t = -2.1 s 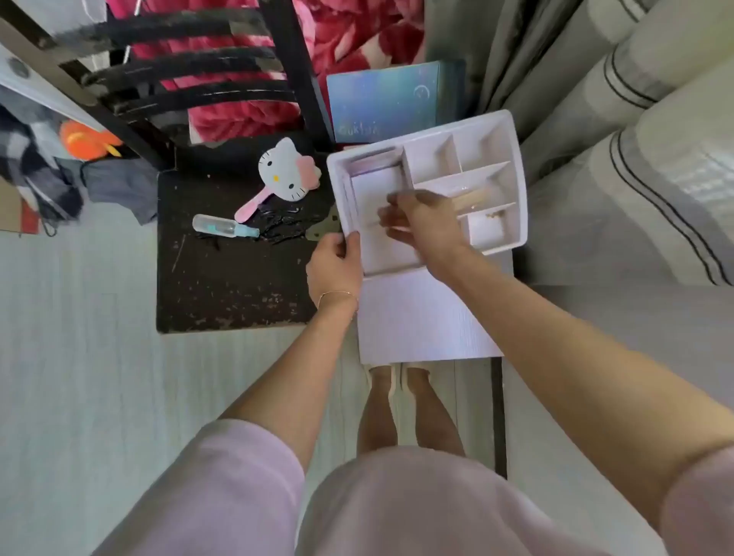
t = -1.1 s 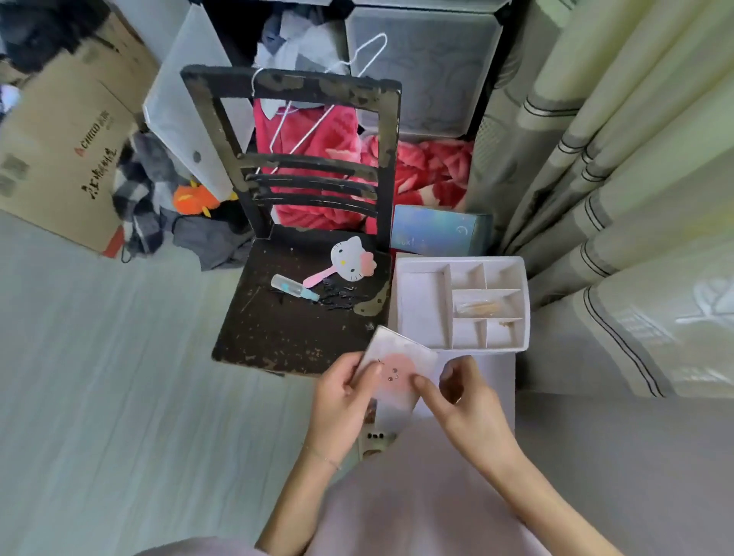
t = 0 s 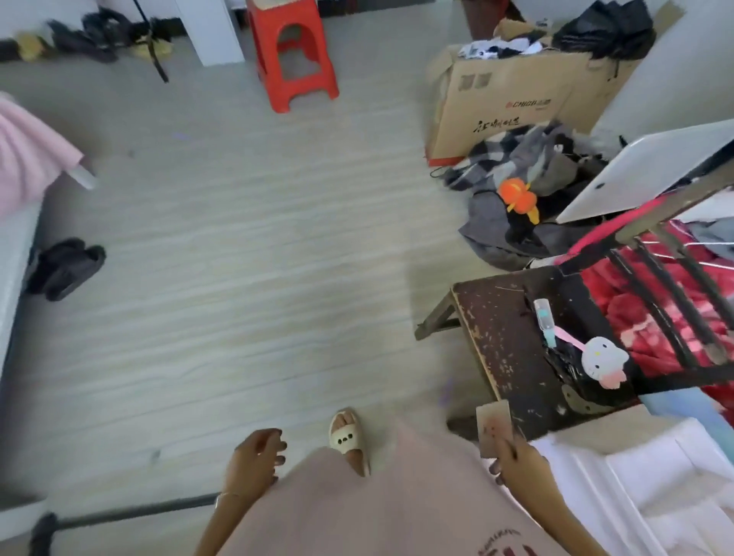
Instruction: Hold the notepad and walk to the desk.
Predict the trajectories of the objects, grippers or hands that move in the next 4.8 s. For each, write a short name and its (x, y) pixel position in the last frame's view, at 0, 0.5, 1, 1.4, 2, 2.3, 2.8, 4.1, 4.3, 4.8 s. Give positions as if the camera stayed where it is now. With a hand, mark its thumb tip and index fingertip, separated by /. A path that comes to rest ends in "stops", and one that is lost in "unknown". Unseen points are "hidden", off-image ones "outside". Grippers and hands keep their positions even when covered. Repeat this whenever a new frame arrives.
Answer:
small notepad with peach cover: (494, 428) (401, 295) (341, 167) (290, 128) (253, 58) (246, 9) outside outside outside outside
left hand: (276, 438)/(284, 439) (236, 335)/(244, 338) (217, 224)/(223, 226) (168, 195)/(175, 198) (154, 94)/(160, 98) (148, 33)/(153, 37) (120, 13)/(126, 17) outside outside outside
right hand: (495, 432)/(491, 449) (410, 309)/(407, 324) (350, 172)/(353, 185) (299, 136)/(297, 145) (260, 64)/(258, 73) (252, 14)/(251, 22) outside outside outside outside

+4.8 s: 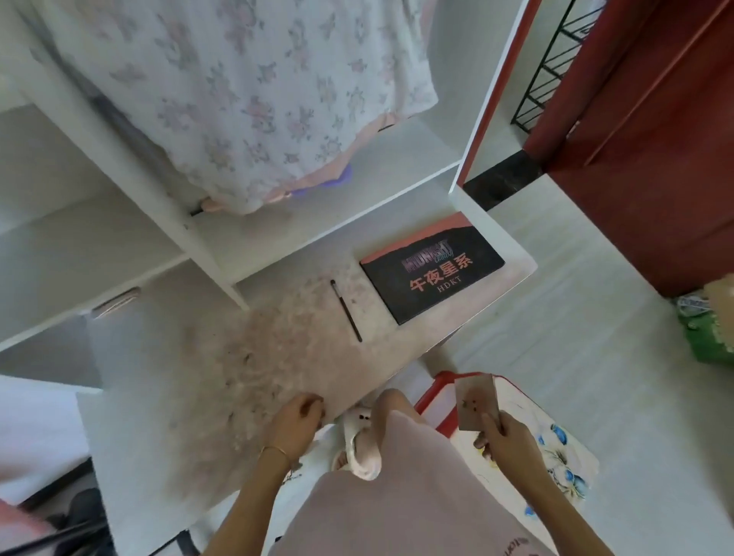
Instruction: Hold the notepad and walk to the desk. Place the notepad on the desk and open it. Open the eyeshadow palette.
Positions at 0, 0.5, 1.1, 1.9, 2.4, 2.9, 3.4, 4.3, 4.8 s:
small notepad with peach cover: (477, 402) (422, 279) (376, 257) (403, 291) (369, 294) (305, 331) (323, 324) (330, 326) (330, 326)
black eyeshadow palette: (432, 267) (432, 267) (432, 267) (432, 267) (432, 267) (432, 267) (432, 267) (450, 266) (471, 280)
left hand: (316, 405)/(327, 405) (301, 330)/(291, 330) (329, 323)/(294, 318) (425, 315)/(374, 279) (367, 300)/(373, 297) (289, 322)/(276, 321) (309, 314)/(292, 307) (407, 295)/(399, 281) (410, 265)/(420, 274)
right hand: (483, 417)/(478, 434) (430, 273)/(434, 288) (385, 252)/(382, 262) (414, 290)/(402, 294) (403, 290)/(394, 286) (394, 298)/(392, 301) (403, 308)/(382, 285) (424, 284)/(401, 268) (433, 239)/(427, 236)

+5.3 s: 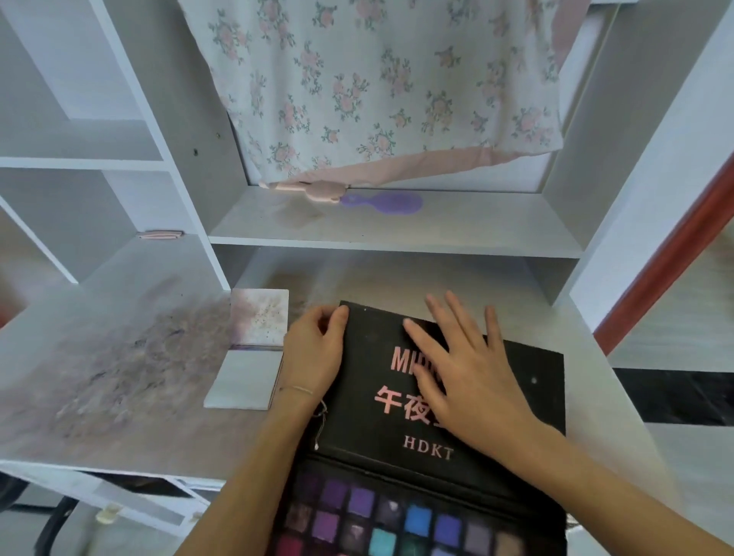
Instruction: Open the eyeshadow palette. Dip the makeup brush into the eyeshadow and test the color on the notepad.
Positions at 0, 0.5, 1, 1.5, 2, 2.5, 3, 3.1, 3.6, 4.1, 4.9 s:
small notepad with peach cover: (256, 349) (256, 349) (256, 349) (256, 349) (256, 349) (254, 346) (252, 346) (253, 346) (309, 361) stops
black eyeshadow palette: (430, 476) (440, 416) (451, 395) (431, 348) (441, 341) stops
thin black makeup brush: (302, 354) (302, 354) (302, 354) (302, 354) (302, 354) (279, 365) (351, 286) (388, 293) (469, 353) (475, 332) (392, 310)
left hand: (341, 301)/(348, 311) (342, 279)/(342, 288) (397, 373)/(396, 332) (389, 330)/(381, 302) (260, 334)/(271, 321) (230, 371)/(221, 354) (249, 371)/(227, 352) (255, 373)/(227, 353) (317, 378)/(282, 360) (286, 360)/(284, 364) (290, 328)/(291, 337)
right hand: (410, 362)/(402, 311) (414, 375)/(413, 327) (422, 389)/(420, 346) (409, 328)/(405, 303) (332, 329)/(324, 314) (294, 349)/(290, 347) (366, 298)/(358, 287) (394, 303)/(391, 296) (453, 344)/(432, 338) (448, 330)/(438, 332) (380, 322)/(373, 326)

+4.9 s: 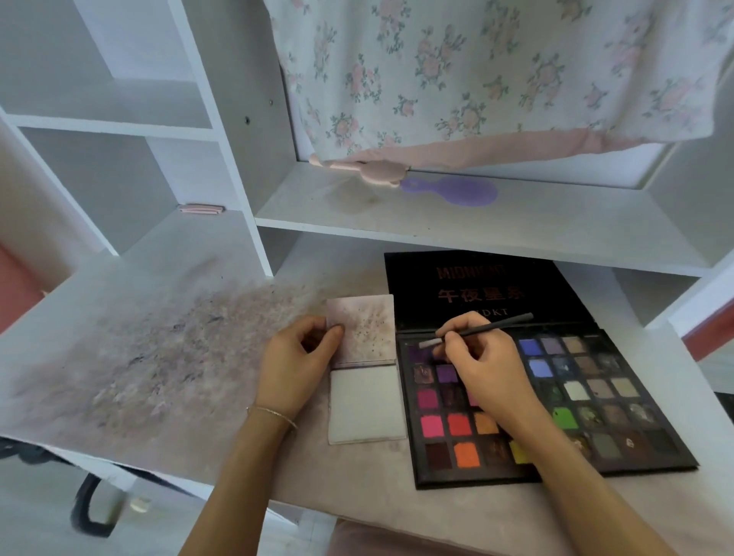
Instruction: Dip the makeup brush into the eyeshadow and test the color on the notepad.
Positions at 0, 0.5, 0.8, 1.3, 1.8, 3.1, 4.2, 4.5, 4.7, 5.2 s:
thin black makeup brush: (475, 330) (470, 332) (472, 328) (393, 339) (384, 345) (380, 348) (505, 333) (496, 337) (501, 336) (507, 335)
right hand: (443, 332)/(437, 338) (439, 335)/(434, 344) (440, 330)/(434, 336) (369, 341)/(364, 343) (361, 349)/(361, 354) (357, 354)/(357, 357) (475, 329)/(470, 332) (466, 335)/(462, 341) (469, 336)/(465, 341) (475, 335)/(471, 340)

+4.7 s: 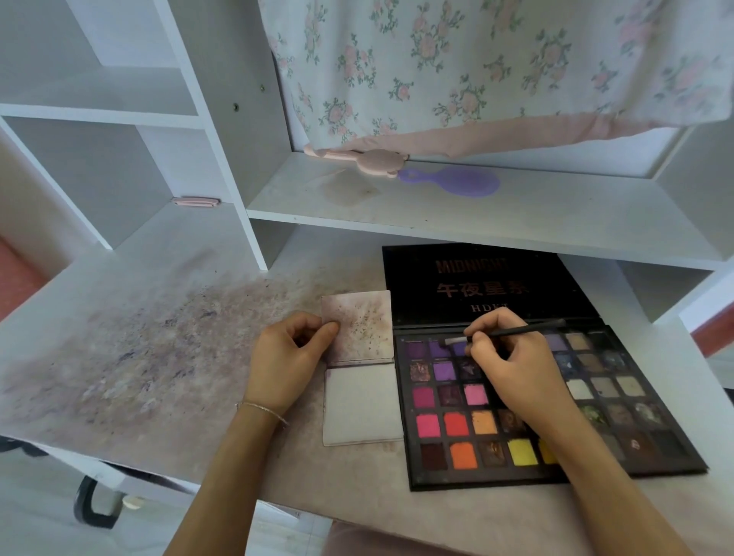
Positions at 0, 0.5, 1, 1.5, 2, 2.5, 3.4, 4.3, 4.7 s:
thin black makeup brush: (501, 332) (507, 331) (436, 334) (384, 349) (383, 353) (382, 351) (395, 342) (517, 325) (513, 328)
right hand: (468, 332)/(463, 338) (474, 331)/(469, 337) (405, 338)/(405, 342) (363, 351)/(354, 355) (358, 357)/(352, 363) (359, 355)/(352, 360) (371, 344)/(360, 347) (486, 327)/(479, 337) (484, 331)/(480, 342)

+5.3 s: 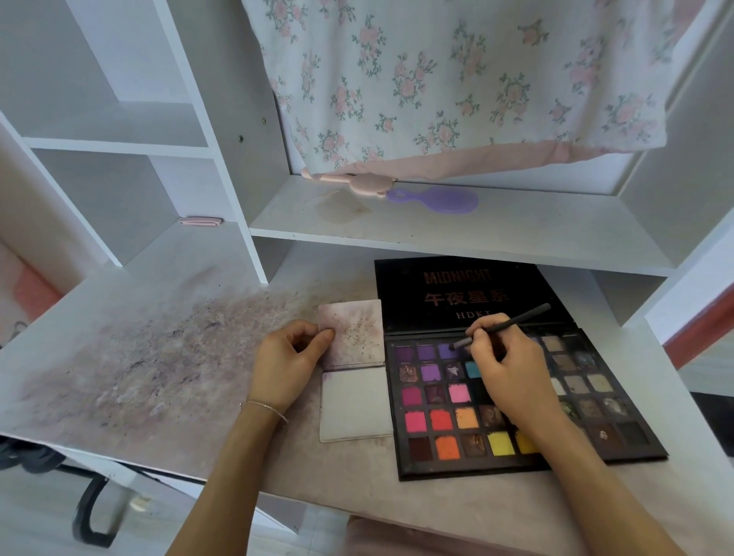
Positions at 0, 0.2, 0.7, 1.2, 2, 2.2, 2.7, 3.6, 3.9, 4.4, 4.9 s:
thin black makeup brush: (499, 328) (480, 324) (383, 352) (379, 355) (378, 357) (379, 356) (378, 356) (545, 316) (535, 324) (518, 327) (518, 327)
right hand: (471, 330)/(466, 336) (449, 326)/(444, 327) (358, 355)/(359, 359) (355, 361)/(353, 363) (353, 363)/(352, 366) (354, 361)/(352, 364) (353, 362)/(353, 364) (507, 318)/(498, 318) (499, 329)/(493, 331) (485, 330)/(479, 337) (487, 331)/(481, 338)

